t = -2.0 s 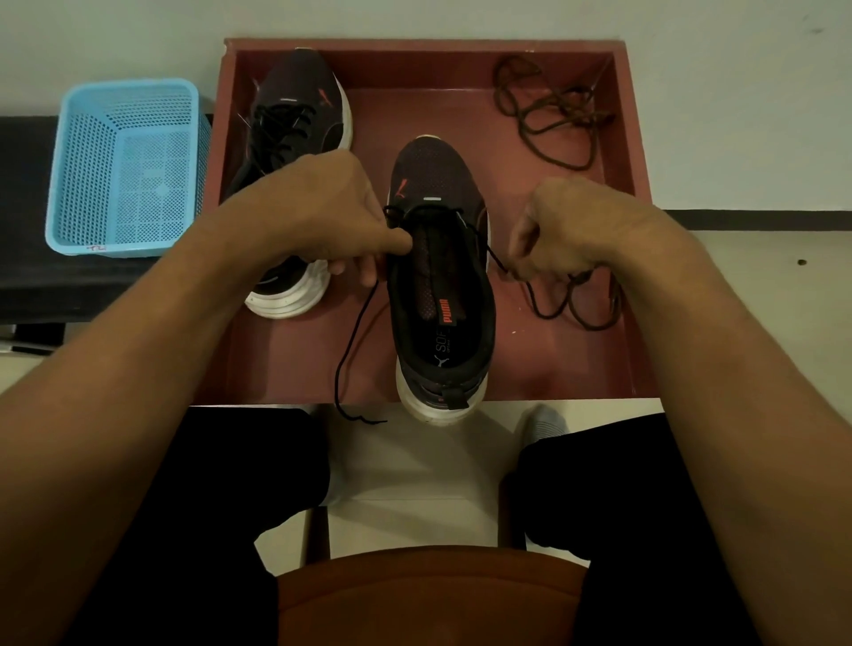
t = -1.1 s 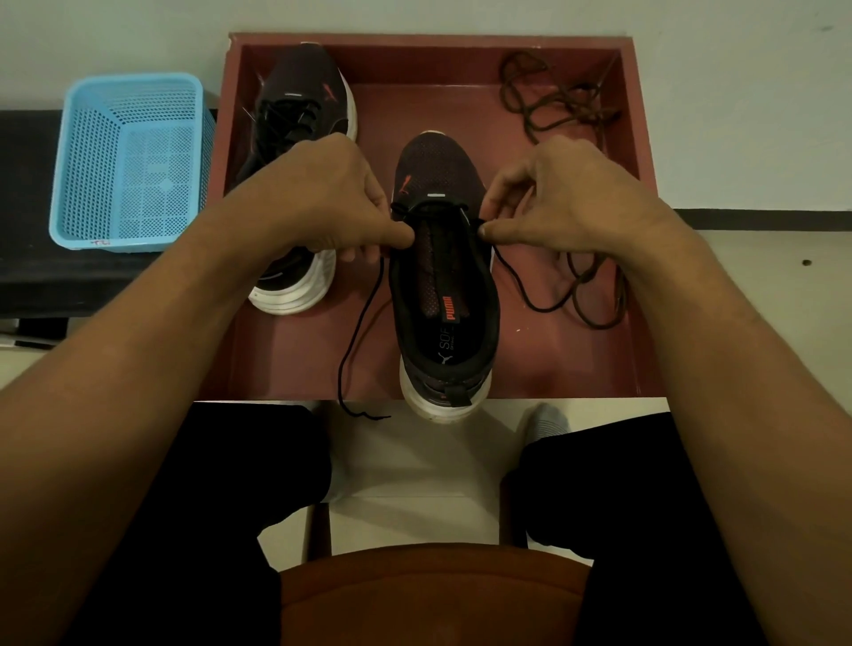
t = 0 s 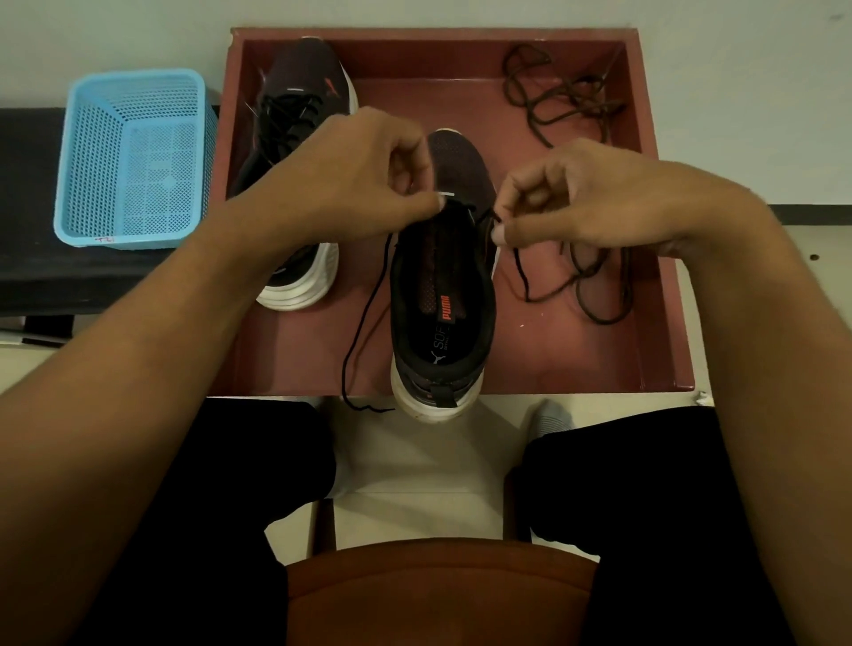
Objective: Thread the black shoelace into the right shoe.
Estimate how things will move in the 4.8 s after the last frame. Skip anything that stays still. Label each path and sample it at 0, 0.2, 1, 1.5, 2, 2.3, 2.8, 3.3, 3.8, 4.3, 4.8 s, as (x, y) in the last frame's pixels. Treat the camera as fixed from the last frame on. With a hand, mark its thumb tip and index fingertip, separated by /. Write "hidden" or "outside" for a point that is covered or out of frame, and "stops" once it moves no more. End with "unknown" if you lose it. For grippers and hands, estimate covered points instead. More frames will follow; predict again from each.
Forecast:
black shoelace: (466, 213) (480, 205) (490, 186) (477, 222) (422, 216) (411, 222) (407, 221) (397, 228) (405, 231) (396, 240) (392, 253)
left hand: (444, 199)/(431, 198) (491, 180)/(484, 159) (484, 183)/(467, 186) (432, 217)/(402, 233) (407, 229)/(398, 233) (403, 228)/(394, 231) (397, 216)/(400, 226) (363, 259)/(345, 241) (396, 231)/(399, 221) (373, 258)/(366, 249) (358, 308)/(349, 295)
right hand: (492, 237)/(499, 243) (478, 151)/(490, 186) (608, 23)/(637, 43) (495, 118)/(508, 104) (431, 221)/(432, 217) (417, 217)/(418, 215) (413, 222)/(414, 218) (416, 233)/(417, 214) stops

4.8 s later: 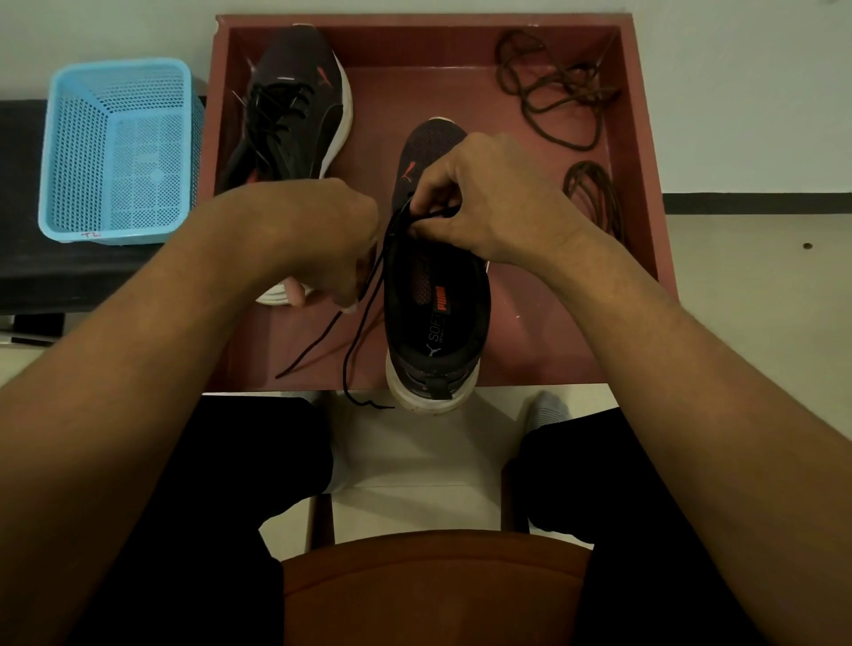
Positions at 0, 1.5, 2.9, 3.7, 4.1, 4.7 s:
black shoelace: (385, 244) (391, 230) (396, 198) (405, 176) (383, 177) (405, 199)
left hand: (352, 300)/(342, 287) (371, 245)/(364, 248) (394, 98)/(405, 124) unknown
right hand: (412, 223)/(411, 205) (419, 227)/(415, 206) (436, 156)/(430, 162) (407, 110)/(417, 120) (502, 49)/(492, 103) (434, 107)/(449, 166)

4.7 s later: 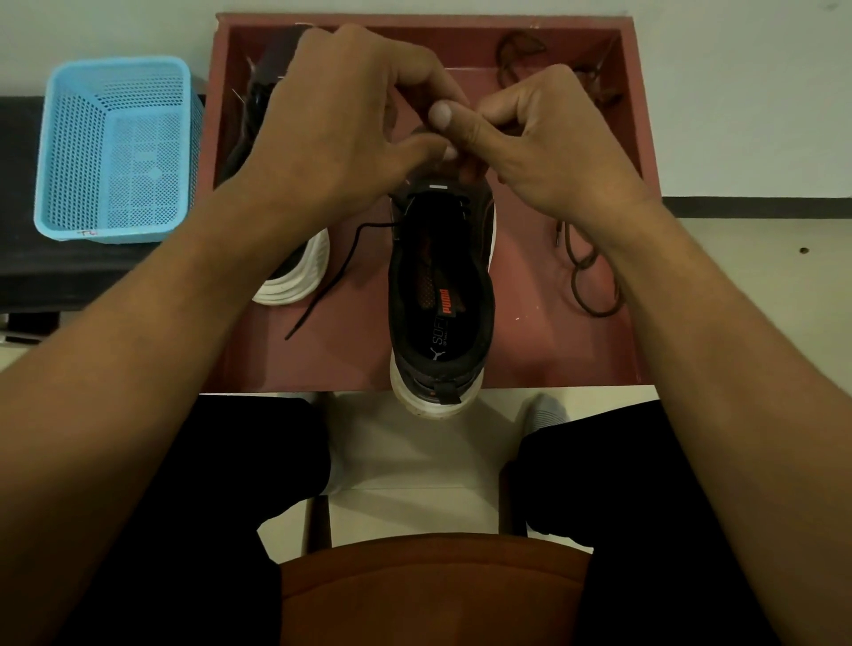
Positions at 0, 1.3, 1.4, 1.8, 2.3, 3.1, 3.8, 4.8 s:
black Puma sneaker with white sole: (442, 269) (439, 259) (434, 253) (432, 253) (425, 254) stops
black shoelace: (406, 200) (454, 202) (457, 204) (460, 207) (457, 199) (459, 207) (427, 180) (430, 185)
left hand: (458, 136)/(460, 111) (446, 210)/(445, 193) (452, 206)/(448, 189) (457, 194)/(449, 182) (447, 198)/(445, 185) (449, 210)/(438, 171) (391, 199)/(356, 240) (357, 213)/(364, 216)
right hand: (436, 108)/(451, 167) (470, 217)/(474, 221) (469, 212)/(474, 216) (466, 213)/(468, 216) (466, 200)/(462, 211) (493, 235)/(505, 249) (473, 218)/(473, 222) (505, 260)/(503, 257)

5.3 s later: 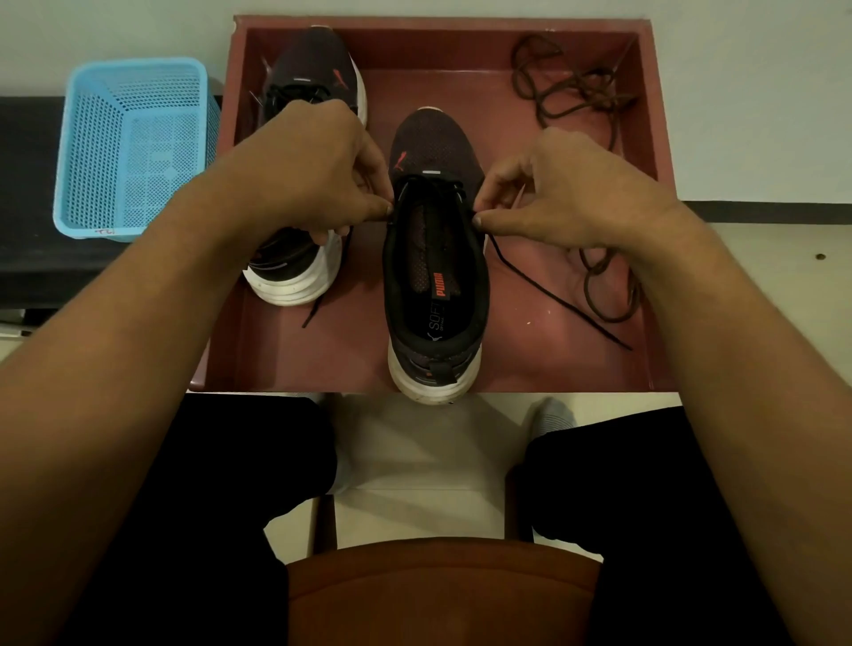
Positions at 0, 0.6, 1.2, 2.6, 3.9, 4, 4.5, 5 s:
black shoelace: (439, 189) (448, 192) (452, 199) (463, 206) (408, 211) (402, 212) stops
left hand: (387, 202)/(388, 209) (385, 211)/(378, 221) (375, 208)/(379, 219) (415, 183)/(394, 186) (386, 220)/(382, 226) stops
right hand: (480, 220)/(480, 219) (512, 258)/(513, 263) (525, 227)/(529, 240) (543, 76)/(527, 77) (417, 212)/(414, 202) (406, 219)/(405, 210) (396, 211)/(414, 204) (406, 210)/(417, 203)

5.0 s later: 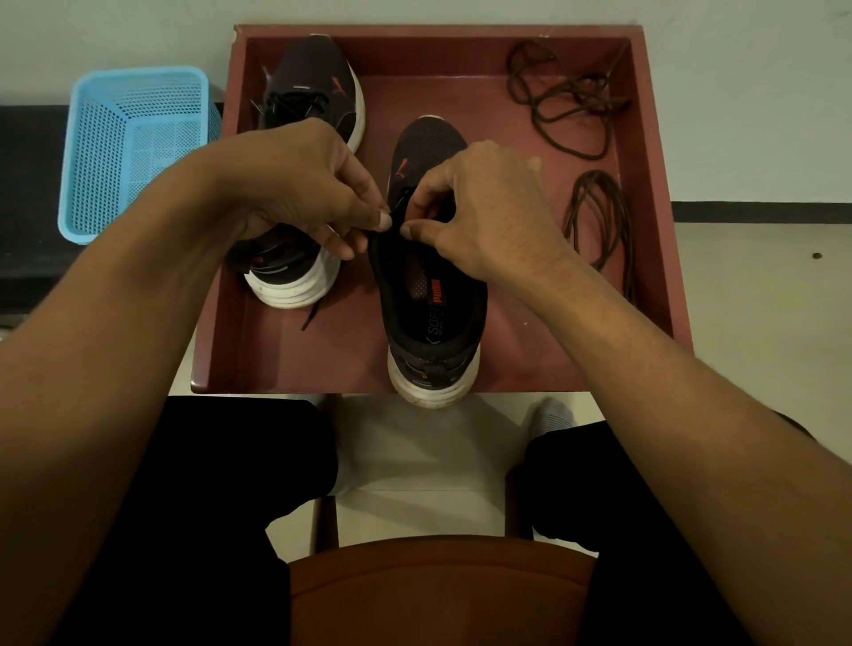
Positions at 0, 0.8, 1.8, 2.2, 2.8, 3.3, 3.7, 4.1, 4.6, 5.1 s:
black Puma sneaker with white sole: (430, 262) (429, 262) (430, 263) (435, 263) (440, 267) (440, 267) (442, 267) (441, 268) (439, 275) (454, 274)
black shoelace: (399, 218) (397, 216) (394, 224) (398, 223) (398, 230) (395, 231) (403, 235) (394, 238) (389, 252) (405, 251)
left hand: (381, 224)/(380, 229) (378, 225)/(380, 227) (388, 232)/(386, 236) (381, 229)/(390, 230) (350, 258)/(340, 270) (357, 281)/(344, 286) (383, 236)/(394, 242) (368, 261)/(372, 257) (365, 277)/(364, 285) (395, 249)/(399, 255)
right hand: (404, 215)/(414, 207) (403, 212)/(410, 207) (398, 219)/(404, 213) (391, 242)/(404, 228) (418, 238)/(419, 218) (420, 240)/(425, 220) (422, 236)/(425, 216) (420, 238)/(424, 218) (416, 244)/(418, 222) (468, 253)/(484, 212)

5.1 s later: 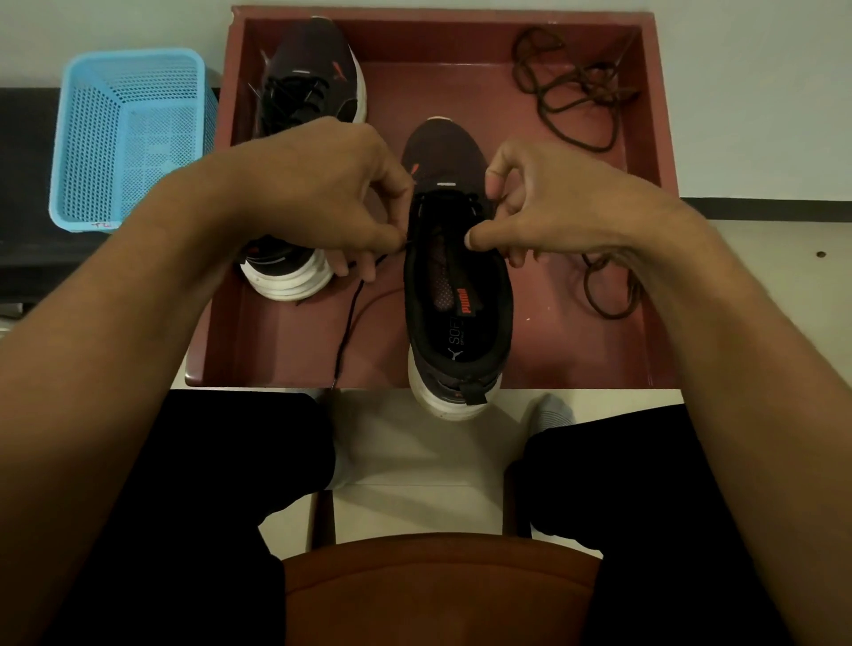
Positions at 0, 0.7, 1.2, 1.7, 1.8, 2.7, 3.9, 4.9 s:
black Puma sneaker with white sole: (457, 268) (469, 237) (468, 238) (468, 238) (468, 238) (468, 238) (473, 239) (460, 237)
black shoelace: (406, 242) (425, 203) (425, 190) (422, 201) (421, 203) (436, 186) (493, 199) (490, 192)
left hand: (396, 241)/(400, 247) (408, 199)/(407, 206) (414, 159)/(397, 140) (445, 47)/(473, 49) (447, 59)/(486, 42) (476, 122)/(474, 106) (490, 192)/(486, 184) (482, 199)/(479, 167)
right hand: (471, 246)/(488, 204) (496, 203)/(510, 174) (484, 150)/(498, 145) (406, 173)/(406, 149) (413, 178)/(412, 159) (481, 125)/(485, 156) (516, 213)/(509, 211) (507, 209)/(502, 218)

